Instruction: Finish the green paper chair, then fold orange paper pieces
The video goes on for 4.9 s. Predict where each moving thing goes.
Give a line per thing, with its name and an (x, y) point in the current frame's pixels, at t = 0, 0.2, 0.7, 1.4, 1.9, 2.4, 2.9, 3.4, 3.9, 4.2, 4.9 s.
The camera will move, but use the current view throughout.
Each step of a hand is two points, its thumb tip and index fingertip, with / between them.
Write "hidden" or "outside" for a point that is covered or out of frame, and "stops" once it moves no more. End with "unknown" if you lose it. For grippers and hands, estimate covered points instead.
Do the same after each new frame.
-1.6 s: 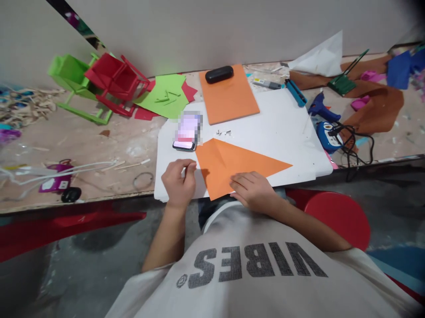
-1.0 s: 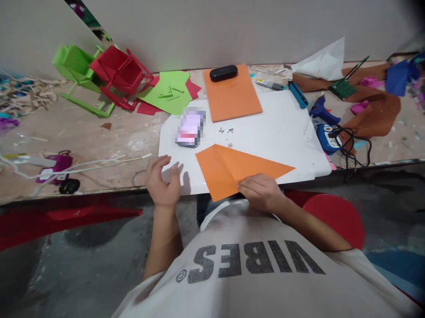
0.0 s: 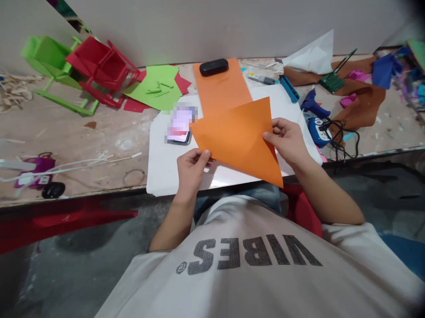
orange paper sheet: (242, 139) (237, 143) (253, 152) (253, 152) (255, 150) (256, 149) (256, 148) (256, 148) (258, 148) (258, 149) (245, 159)
left hand: (212, 148)/(209, 156) (209, 147)/(204, 151) (220, 174)/(231, 162) (242, 191)/(244, 170) (226, 194)/(230, 180) (226, 192)/(231, 181) (228, 194)/(235, 183) (226, 192)/(231, 178) (228, 192)/(232, 176) stops
right hand: (258, 135)/(262, 129) (253, 135)/(252, 128) (248, 135)/(253, 136) (241, 160)/(233, 152) (238, 165)/(227, 151) (228, 175)/(220, 158) (231, 172)/(221, 157) (230, 171)/(220, 156) (230, 171)/(219, 157) (231, 174)/(219, 163) (233, 170)/(236, 142)

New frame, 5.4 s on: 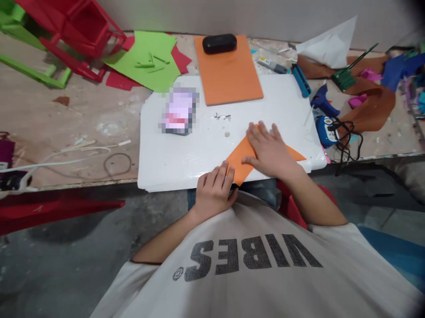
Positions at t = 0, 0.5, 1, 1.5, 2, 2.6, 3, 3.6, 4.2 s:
orange paper sheet: (247, 155) (248, 155) (248, 157) (250, 170) (250, 167) (221, 164) (231, 156) (237, 155) (235, 150)
pink flat stick tool: (327, 158) (327, 158) (327, 158) (327, 158) (327, 158) (328, 153) (332, 151) (321, 151) (256, 165)
left hand: (233, 185)/(235, 165) (232, 182)/(232, 169) (226, 180)/(227, 174) (207, 180)/(220, 176) (246, 178)/(252, 176) (216, 156)/(211, 167) (227, 166)/(232, 158) (220, 178)/(241, 172) (239, 181)/(245, 168)
right hand: (237, 161)/(241, 133) (236, 168)/(240, 138) (250, 153)/(258, 135) (291, 154)/(285, 149) (326, 157)/(327, 151) (328, 155)/(322, 153) (333, 155)/(331, 152) (320, 158)/(318, 154) (261, 166)/(255, 167)

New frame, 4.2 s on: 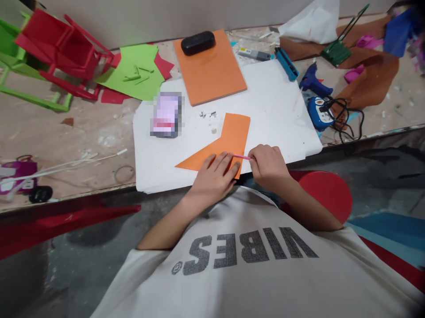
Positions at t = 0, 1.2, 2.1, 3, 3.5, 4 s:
orange paper sheet: (224, 146) (224, 146) (232, 132) stops
pink flat stick tool: (243, 157) (249, 115) (250, 126) (237, 161) (233, 166) (238, 148)
left hand: (231, 175)/(237, 162) (235, 173)/(243, 165) (234, 146)/(240, 128) stops
right hand: (252, 158)/(247, 160) (255, 115)/(259, 121) (252, 125)/(251, 131) (244, 155)/(243, 161) (246, 157)/(240, 166) (247, 148)/(249, 153)

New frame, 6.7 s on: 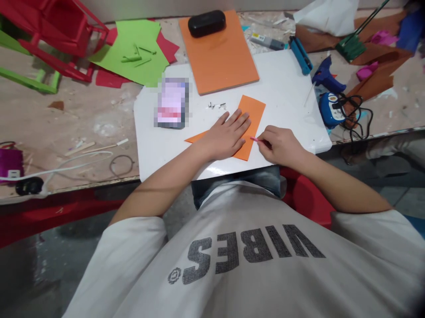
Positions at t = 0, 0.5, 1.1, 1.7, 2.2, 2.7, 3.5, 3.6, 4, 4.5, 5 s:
orange paper sheet: (243, 126) (243, 125) (238, 135) (231, 136) (235, 138) (262, 104) (243, 149) (242, 151) (237, 158) (234, 159) (232, 159)
pink flat stick tool: (256, 140) (268, 110) (288, 90) stops
left hand: (243, 139)/(251, 120) (243, 138)/(250, 119) (224, 115)/(235, 113) (212, 108)/(222, 107) (214, 101)/(220, 105) (230, 117)/(219, 103) (229, 155)/(236, 146) (235, 159)/(240, 143) (245, 166)/(245, 135) (247, 158)/(247, 123) (245, 157)/(248, 123)
right hand: (259, 140)/(259, 145) (266, 112)/(267, 116) (247, 115)/(242, 94) (236, 155)/(232, 135) (234, 134)/(237, 135) (322, 44)/(301, 57) (265, 127)/(263, 127) (264, 125)/(262, 124) (267, 120)/(262, 119) (267, 118)/(261, 118) (267, 121)/(262, 122)

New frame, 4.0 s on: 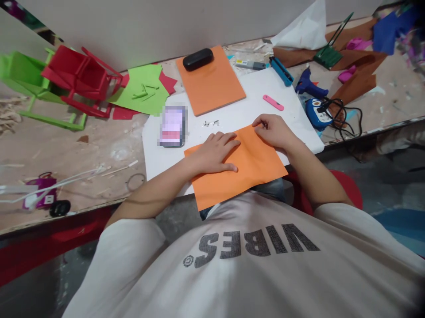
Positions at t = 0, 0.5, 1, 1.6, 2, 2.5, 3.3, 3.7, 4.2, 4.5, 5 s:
orange paper sheet: (234, 168) (231, 169) (230, 169) (227, 171) (228, 172) (223, 167) (215, 158) (216, 157) (219, 152) (224, 145) (225, 143)
narrow orange paper strip: hidden hidden hidden hidden hidden (260, 152) (259, 148) (261, 147) (266, 141) (271, 136) (271, 137)
left hand: (240, 175)/(240, 145) (242, 167)/(240, 135) (240, 166)/(241, 134) (240, 167)/(242, 140) (240, 166)/(243, 142) (236, 162)/(238, 152) (244, 160)/(244, 143) (245, 161)/(244, 143) (254, 164)/(247, 146) (253, 161)/(254, 151) (265, 175)/(257, 145)
right hand: (257, 130)/(253, 130) (258, 128)/(253, 129) (258, 130)/(254, 132) (259, 137)/(255, 134) (261, 140)/(256, 137) (262, 143)/(258, 136) (265, 137)/(258, 136) (265, 140)/(261, 135) (270, 141)/(266, 136) (274, 138)/(272, 132) (274, 139)/(271, 135)

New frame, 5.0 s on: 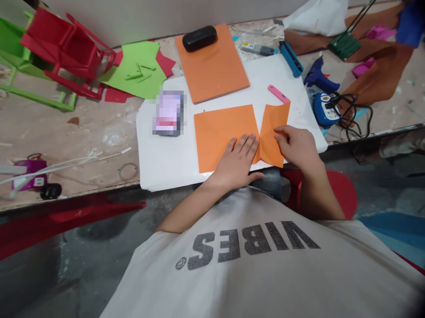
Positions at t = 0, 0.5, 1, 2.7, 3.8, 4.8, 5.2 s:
orange paper sheet: (224, 136) (225, 136) hidden (230, 139) (228, 139) (216, 0) (220, 58)
narrow orange paper strip: (273, 133) (276, 132) (280, 131) hidden (132, 71) stops
right hand: (276, 135)/(273, 130) (276, 138)/(276, 131) (278, 142)/(280, 132) (261, 137)/(260, 127) (248, 171)/(244, 157) (246, 50)/(244, 4) (243, 50)/(244, 61)

